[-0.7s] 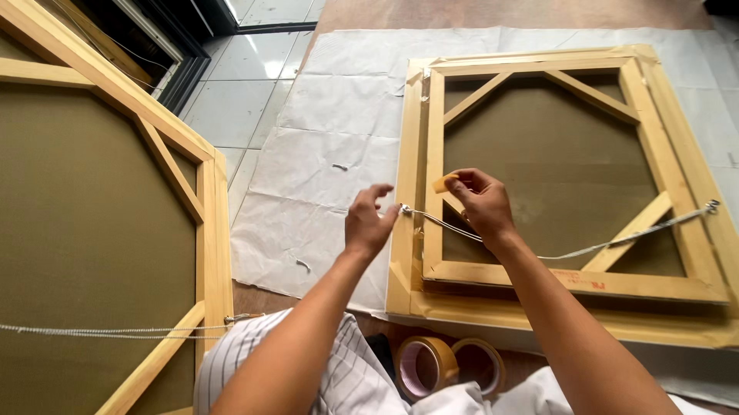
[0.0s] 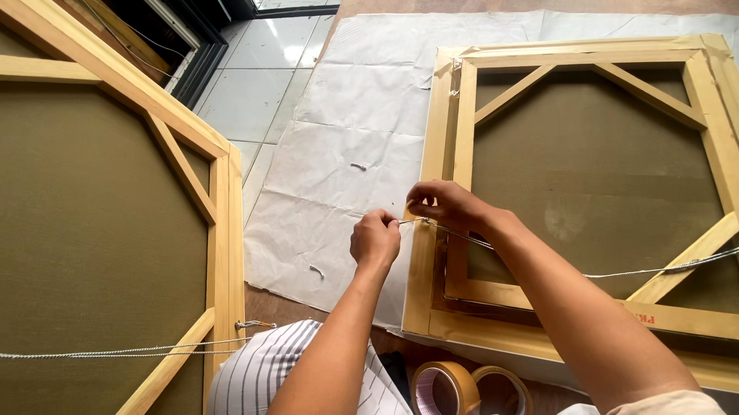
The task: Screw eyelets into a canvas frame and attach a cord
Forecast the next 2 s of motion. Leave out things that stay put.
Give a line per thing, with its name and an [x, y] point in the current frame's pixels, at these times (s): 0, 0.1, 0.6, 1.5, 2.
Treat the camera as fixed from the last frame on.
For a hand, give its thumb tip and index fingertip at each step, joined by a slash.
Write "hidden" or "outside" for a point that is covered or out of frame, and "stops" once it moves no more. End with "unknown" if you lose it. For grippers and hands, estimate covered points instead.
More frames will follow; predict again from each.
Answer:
small piece of tan tape: [411, 212] [407, 219] [400, 214] [405, 216] [429, 232]
white hanging cord: [591, 276] [593, 274] [582, 265] [583, 263] [590, 256]
left hand: [395, 225]/[398, 225] [393, 224]/[396, 226] [391, 223]/[393, 227] [390, 220]/[393, 226] [435, 245]/[440, 248]
right hand: [412, 212]/[412, 208] [406, 219]/[409, 215] [397, 227]/[403, 214] [412, 220]/[398, 193] [485, 265]/[495, 261]

